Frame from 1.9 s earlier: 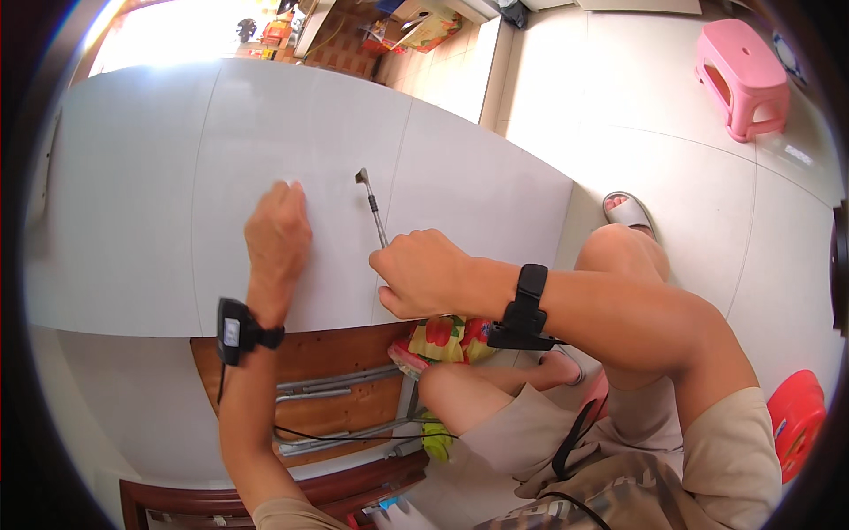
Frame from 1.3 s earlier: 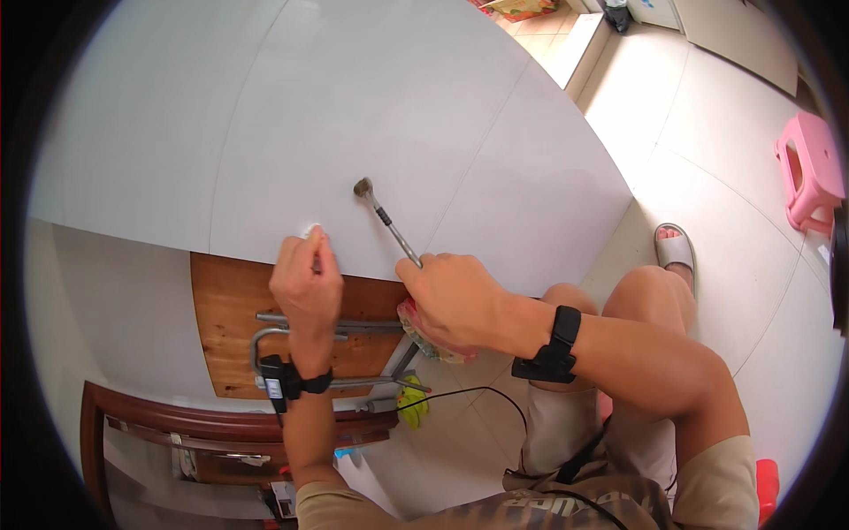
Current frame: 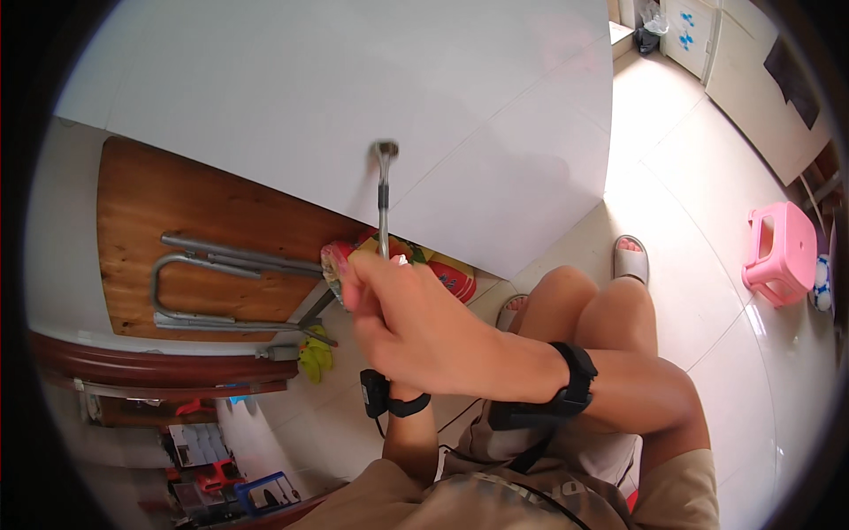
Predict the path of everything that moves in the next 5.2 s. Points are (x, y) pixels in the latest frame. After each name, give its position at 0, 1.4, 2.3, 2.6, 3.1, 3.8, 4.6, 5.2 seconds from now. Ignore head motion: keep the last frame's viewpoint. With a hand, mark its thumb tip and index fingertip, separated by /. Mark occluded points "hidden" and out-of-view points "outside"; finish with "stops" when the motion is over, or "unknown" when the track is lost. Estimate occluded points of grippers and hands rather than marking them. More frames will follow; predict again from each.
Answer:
metal ratchet wrench: (383, 225) (408, 253) (396, 266) (443, 206) (436, 194) (498, 131) (561, 84) (541, 106)
small white tissue wad: (399, 261) (426, 272) (410, 266) (429, 271) (453, 276) (445, 271) (456, 265) (454, 271)
left hand: (410, 274)/(397, 266) (421, 274)/(415, 269) (420, 272)/(410, 264) (425, 253)/(410, 244) (452, 277)/(453, 282) (446, 279)/(443, 282) (459, 271)/(455, 274) (456, 277)/(450, 279)
right hand: (381, 318)/(371, 305) (382, 316)/(384, 314) (369, 314)/(373, 316) (389, 258)/(386, 263) (387, 250)/(385, 256) (445, 175)/(435, 189) (524, 123)/(517, 135) (487, 158)/(501, 173)

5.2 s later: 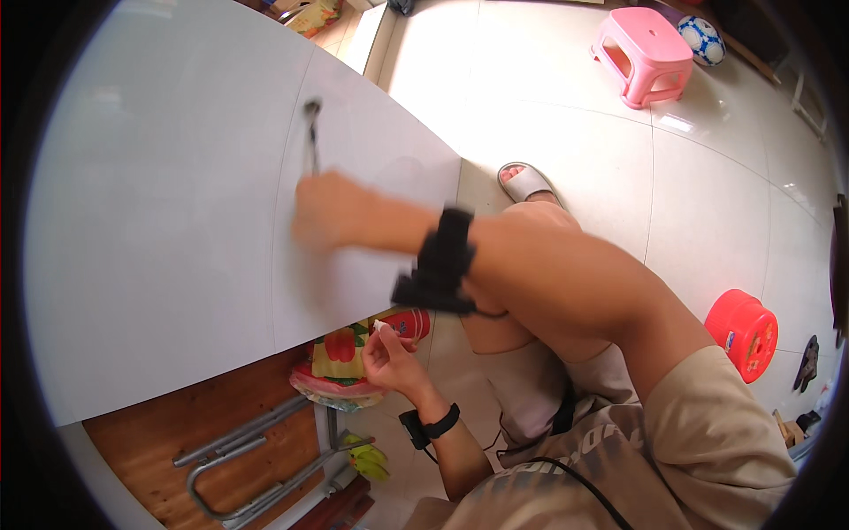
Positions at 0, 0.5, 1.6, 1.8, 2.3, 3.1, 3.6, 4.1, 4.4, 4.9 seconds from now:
metal ratchet wrench: (314, 154) (296, 320) (291, 392) (308, 379) (306, 335) (292, 212) (290, 253) (316, 120) (305, 111) (320, 117)
small white tissue wad: (379, 325) hidden (292, 321) (317, 307) (385, 346) (386, 338) (392, 342) (392, 330) (374, 335) (369, 329)
left hand: (384, 328)/(383, 332) (388, 346)/(384, 344) (304, 320)/(308, 326) (330, 309)/(331, 314) (401, 347)/(399, 347) (392, 339)/(391, 342) (393, 342)/(395, 344) (397, 331)/(397, 334) (380, 333)/(380, 336) (372, 329)/(373, 331)
right hand: (310, 231)/(331, 232) (327, 372)/(336, 369) (328, 417)/(328, 408) (351, 444)/(353, 441) (341, 421)/(356, 418) (269, 266)/(276, 291) (278, 303)/(284, 326) (291, 188)/(306, 199) (303, 162)/(309, 168) (318, 187)/(325, 194)

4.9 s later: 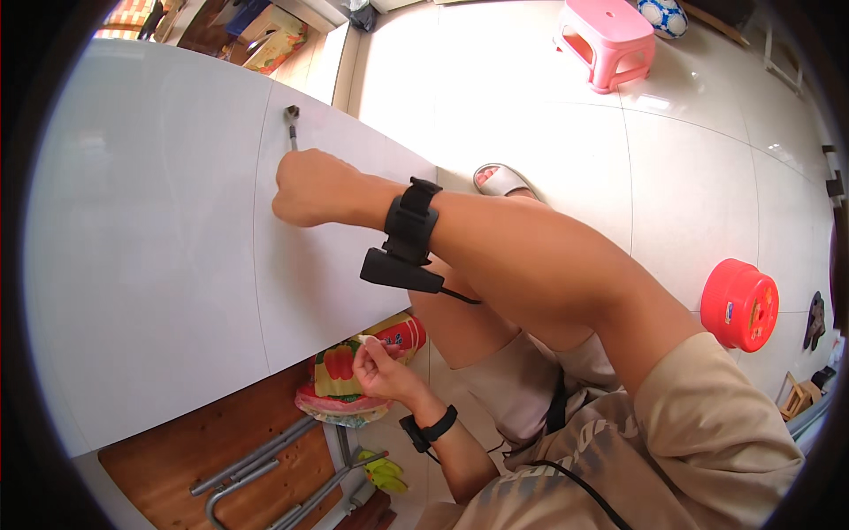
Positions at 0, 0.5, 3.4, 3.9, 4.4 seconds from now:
metal ratchet wrench: (293, 143) (307, 307) (299, 367) (297, 381) (289, 248)
small white tissue wad: (363, 339) (319, 312) hidden hidden hidden
left hand: (366, 339)/(368, 341) (333, 312)/(334, 316) unknown
right hand: (298, 209)/(306, 214) (314, 368)/(325, 370) (332, 434)/(345, 417) (318, 443)/(335, 426) (267, 327)/(299, 326)

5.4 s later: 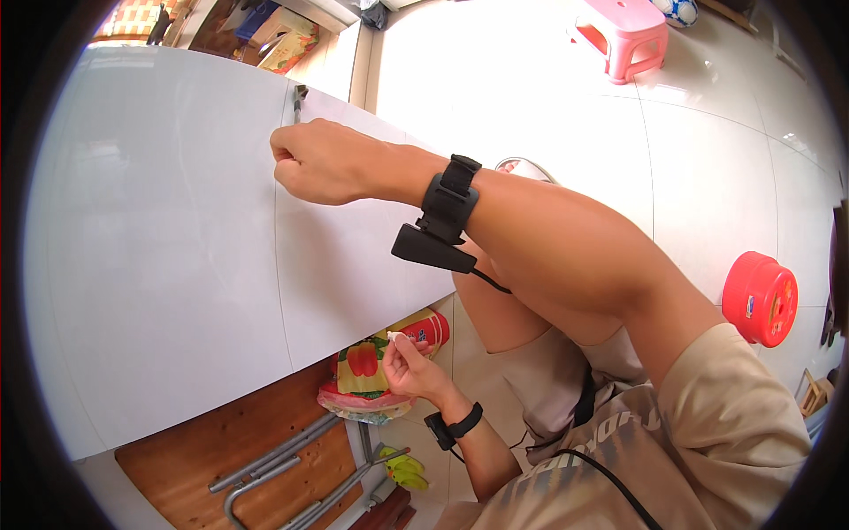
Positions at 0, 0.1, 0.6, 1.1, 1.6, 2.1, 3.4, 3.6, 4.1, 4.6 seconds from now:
metal ratchet wrench: (297, 115) (287, 125) (278, 185) (277, 211) (260, 180) (288, 353) (293, 326) (303, 363) (295, 365) (259, 302)
small white tissue wad: (393, 335) (392, 336) (323, 334) hidden hidden hidden hidden hidden hidden hidden
left hand: (397, 337)/(398, 338) (395, 338)/(397, 339) (335, 330)/(338, 333) (332, 276)/(330, 279) (327, 252)/(325, 253) (437, 352)/(436, 352) (427, 352)/(423, 352) (435, 361)/(430, 361) (416, 370)/(411, 367) (420, 356)/(413, 355)
right hand: (285, 170)/(296, 175) (289, 179)/(296, 182) (298, 255)/(305, 243) (306, 279)/(310, 266) (278, 273)/(276, 259) (351, 413)/(341, 396) (347, 401)/(346, 378) (368, 421)/(357, 400) (369, 427)/(352, 405) (330, 397)/(321, 379)

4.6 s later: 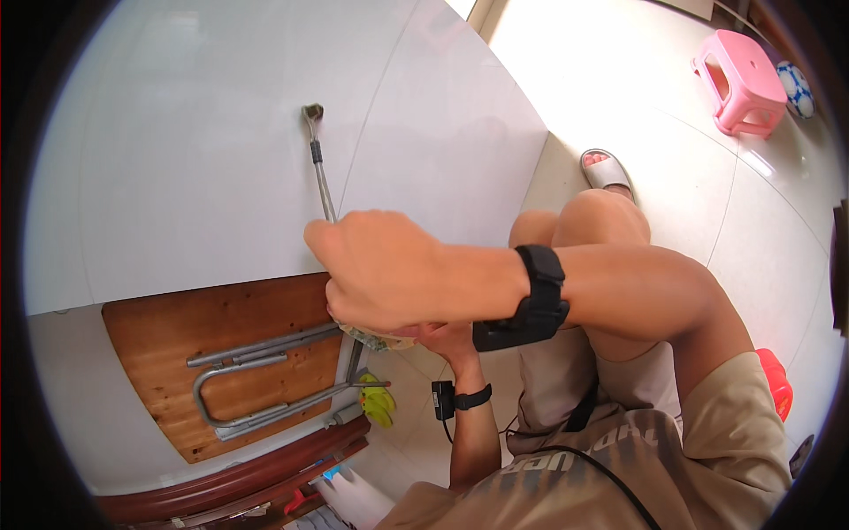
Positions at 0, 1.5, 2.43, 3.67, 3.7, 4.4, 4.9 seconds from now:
metal ratchet wrench: (324, 187) (342, 185) (344, 240) (352, 264) (350, 261) (345, 205) (311, 269)
left hand: (449, 300)/(443, 296) (463, 294)/(459, 299) (467, 298)/(459, 299) (406, 306)/(399, 303) (387, 308)/(383, 303) (293, 232)/(296, 240) (460, 309)/(458, 317)
right hand: (357, 305)/(356, 284) (365, 289)/(371, 276) (390, 313)/(380, 287) (397, 316)/(393, 296) (398, 316)/(393, 295) (381, 281)/(382, 260) (395, 311)/(304, 265)

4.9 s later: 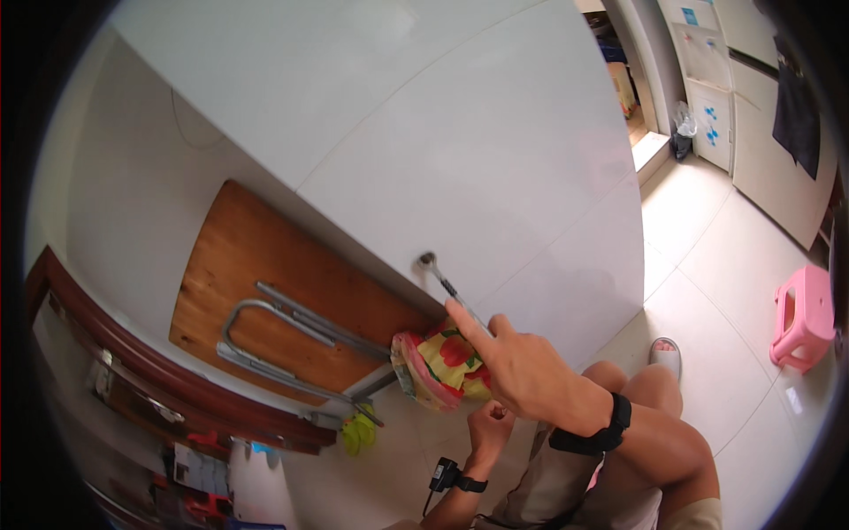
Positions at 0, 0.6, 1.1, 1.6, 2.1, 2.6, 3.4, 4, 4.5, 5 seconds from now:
metal ratchet wrench: (464, 305) (466, 286) (539, 226) (495, 312) (488, 309) (497, 275) (495, 262) (454, 264) (462, 272) (392, 217)
small white tissue wad: hidden hidden hidden (524, 403) (525, 394) (451, 312) (427, 264) (479, 346) (505, 388) (514, 398)
left hand: (511, 400)/(503, 406) (509, 403)/(508, 403) (517, 408)/(515, 408) (525, 405)/(523, 404) (525, 399)/(523, 399) (453, 317)/(450, 311) (435, 257)/(430, 260) (501, 385)/(498, 385) (510, 390)/(508, 390) (514, 401)/(512, 399)
right hand: (496, 370)/(466, 299) (516, 330)/(483, 268) (563, 305)/(541, 232) (537, 351)/(514, 285) (533, 349)/(516, 281) (520, 335)/(515, 267) (499, 298)/(513, 286) (498, 316)/(476, 276) (495, 316)/(477, 286) (432, 266)/(414, 237)

